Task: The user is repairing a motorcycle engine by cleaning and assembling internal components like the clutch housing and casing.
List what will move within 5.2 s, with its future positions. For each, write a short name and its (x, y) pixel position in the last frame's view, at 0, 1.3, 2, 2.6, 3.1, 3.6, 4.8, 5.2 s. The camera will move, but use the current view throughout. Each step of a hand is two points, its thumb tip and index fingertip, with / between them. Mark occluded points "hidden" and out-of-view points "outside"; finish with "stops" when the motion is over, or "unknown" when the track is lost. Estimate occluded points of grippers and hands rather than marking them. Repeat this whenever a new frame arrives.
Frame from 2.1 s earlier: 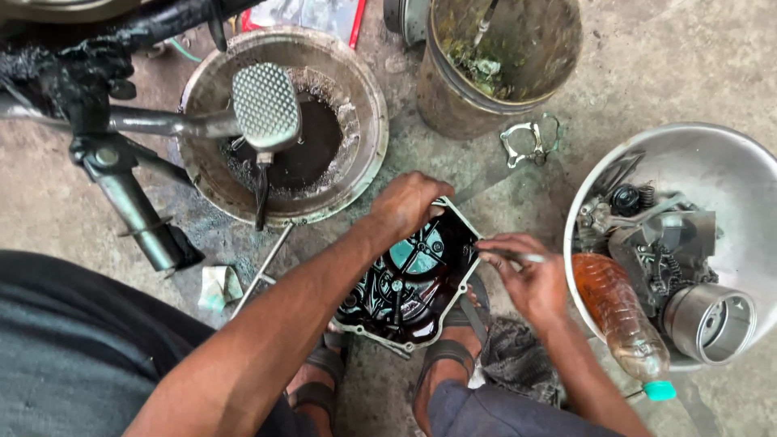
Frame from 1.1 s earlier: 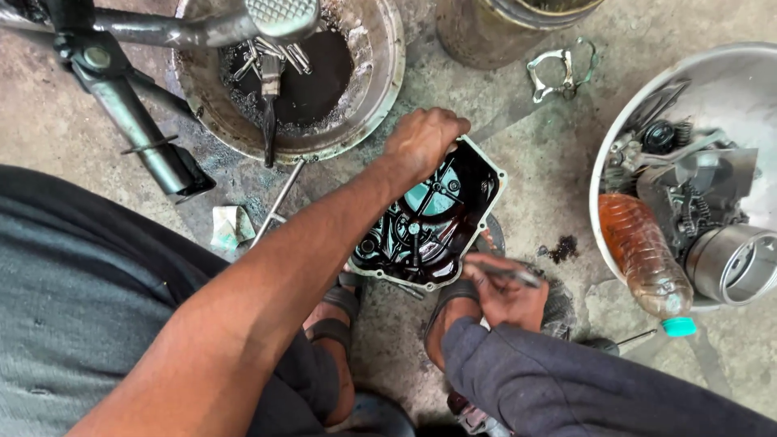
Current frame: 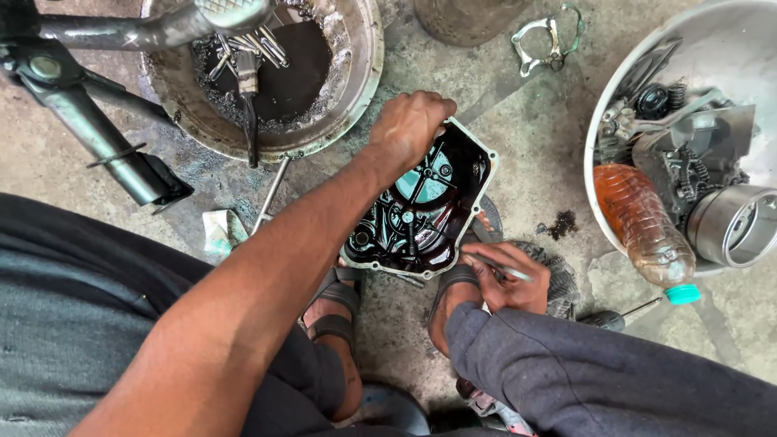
flat metal scraper: (499, 267) (491, 270) (503, 247) (516, 233) (511, 242) (509, 236) (507, 240) (506, 252)
right hand: (475, 261)/(466, 244) (470, 268)/(464, 249) (476, 234)/(476, 220) (483, 231)/(486, 221) (481, 232)/(484, 227) (484, 230)/(488, 224) (472, 238)/(474, 225) (480, 238)/(484, 230)

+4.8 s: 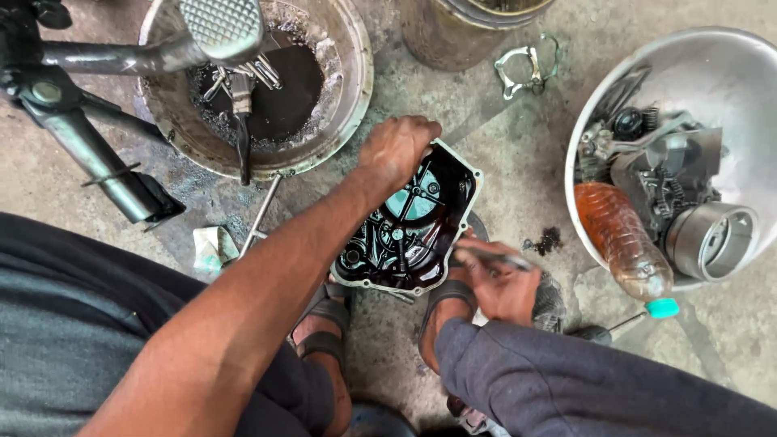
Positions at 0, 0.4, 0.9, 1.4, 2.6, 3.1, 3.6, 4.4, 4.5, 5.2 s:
oily metal clutch cover: (407, 221) (407, 220) (405, 224) (405, 223) (407, 225) (436, 220) (428, 224) (418, 212) stops
flat metal scraper: (495, 256) (494, 268) (494, 262) (485, 277) (558, 284) (599, 353) (579, 327) (529, 232) (531, 233) (522, 251)
left hand: (423, 147)/(431, 135) (421, 145)/(433, 136) (426, 154)/(430, 145) (414, 147)/(429, 140) (412, 147)/(408, 140) (389, 160)/(386, 141) (453, 158)/(424, 138) (441, 151)/(419, 147) (439, 151)/(418, 148) (444, 147)/(422, 138)
right hand: (461, 254)/(463, 241) (469, 255)/(472, 246) (470, 249)/(476, 244) (461, 262)/(462, 252) (520, 274)/(532, 259) (563, 399)/(573, 383) (543, 323)/(551, 309) (500, 232)/(499, 221) (498, 230)/(499, 219) (497, 241)/(499, 229)

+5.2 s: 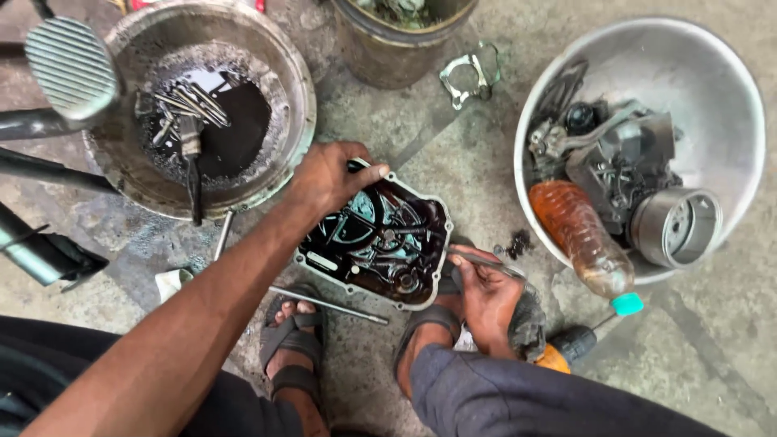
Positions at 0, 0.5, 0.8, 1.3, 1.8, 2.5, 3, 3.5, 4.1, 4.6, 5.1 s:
flat metal scraper: (488, 263) (482, 265) (492, 258) (495, 252) (493, 248) (489, 237) (517, 232) (503, 235) (478, 237) (478, 255) (484, 260)
left hand: (388, 171)/(368, 164) (388, 170)/(370, 163) (386, 170)/(367, 160) (387, 174)/(371, 162) (387, 174)/(367, 164) (387, 177)/(368, 166) (387, 174)/(366, 168) (383, 174)/(368, 164) (411, 202)/(394, 162) (410, 203)/(392, 158) (415, 198)/(394, 154)
right hand: (462, 256)/(463, 244) (463, 259)/(460, 254) (461, 250)/(465, 238) (463, 245)/(465, 234) (463, 238)/(470, 227) (464, 232)/(465, 223) (479, 231)/(482, 221) (474, 237)/(480, 222) (444, 246)/(444, 236) (448, 259)/(445, 248) (456, 265)/(459, 255)

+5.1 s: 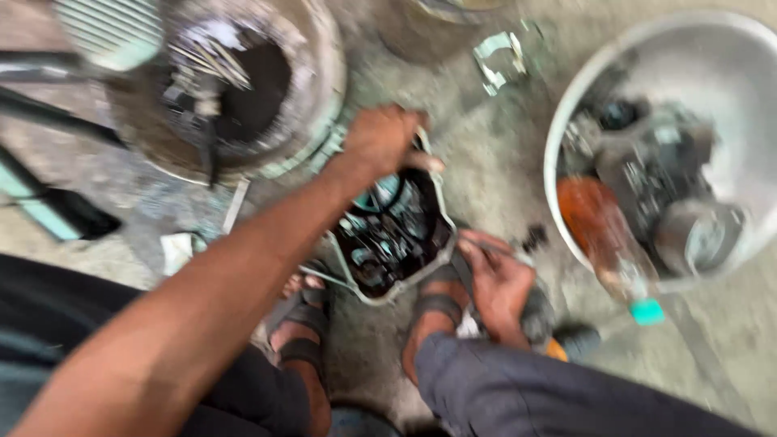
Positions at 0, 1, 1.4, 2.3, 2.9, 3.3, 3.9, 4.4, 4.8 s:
flat metal scraper: (498, 249) (496, 264) (493, 262) (495, 248) (495, 260) (493, 251) (496, 231) (479, 239) (492, 232)
right hand: (468, 250)/(472, 241) (463, 255)/(465, 249) (470, 254)/(476, 252) (468, 248)/(469, 236) (470, 248)/(470, 236) (481, 247)/(474, 237) (465, 224)/(468, 210) (453, 233)/(449, 221) (458, 234)/(450, 220)

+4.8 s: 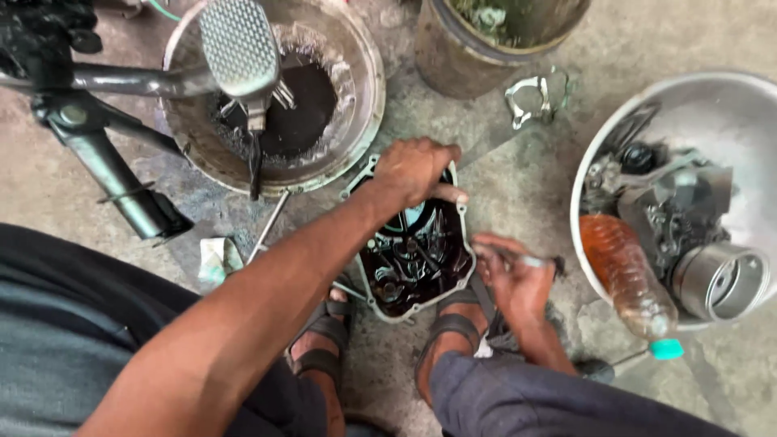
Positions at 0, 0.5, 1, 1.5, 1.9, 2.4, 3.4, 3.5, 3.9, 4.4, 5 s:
oily metal clutch cover: (410, 240) (406, 242) (405, 244) (404, 243) (414, 247) (394, 256) stops
flat metal scraper: (515, 256) (508, 273) (504, 274) (505, 283) (515, 285) (555, 338) (534, 330) (531, 328) (519, 324) stops
dark dirty rag: (510, 337) (510, 337) (510, 337) (510, 337) (510, 337) (510, 337) (510, 337) outside outside outside outside
left hand: (459, 206)/(447, 162) (457, 207)/(446, 164) (459, 209)/(453, 159) (458, 210)/(446, 167) (463, 211)/(453, 167) (483, 178)/(467, 146) (472, 225)/(573, 264) (477, 235)/(587, 269) (649, 378)/(710, 355) (600, 349)/(603, 288) (518, 297)/(486, 275)
right hand: (481, 257)/(474, 243) (482, 265)/(477, 252) (484, 274)/(482, 259) (485, 277)/(483, 265) (486, 286)/(490, 273) (498, 328)/(502, 315) (634, 358)/(639, 338) (660, 386)/(668, 363) (696, 403)/(719, 358) outside/(694, 313) (521, 321)/(527, 298)

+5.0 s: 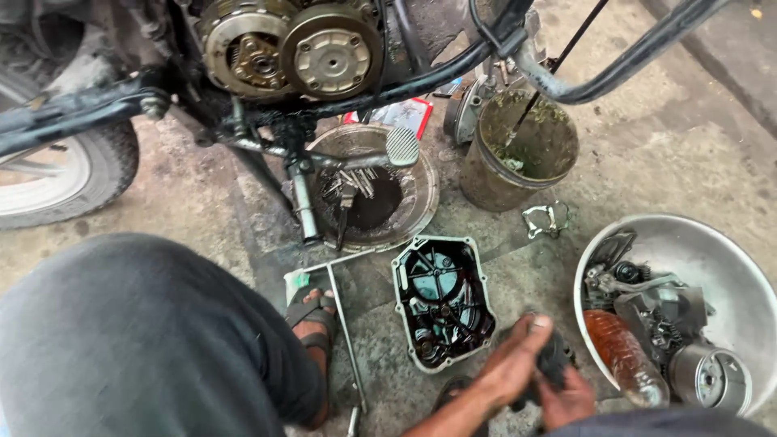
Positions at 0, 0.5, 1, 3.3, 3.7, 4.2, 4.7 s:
oily metal clutch cover: (443, 301) (443, 301) (447, 295) (477, 298) (474, 313) (483, 298) (488, 294)
dark dirty rag: (546, 362) (429, 243) (493, 241) (630, 230) (453, 244) (409, 358) (435, 324)
left hand: (546, 318)/(519, 314) (430, 272)/(405, 240) (432, 258)/(424, 230) (416, 229)/(432, 242) (427, 225)/(445, 246) (446, 215)/(449, 231) (455, 219)/(455, 240)
right hand: (540, 370)/(545, 353) (427, 243)/(425, 217) (505, 269)/(503, 254) (620, 218)/(606, 194) (465, 245)/(469, 232) (442, 382)/(435, 374) (463, 360)/(455, 349)

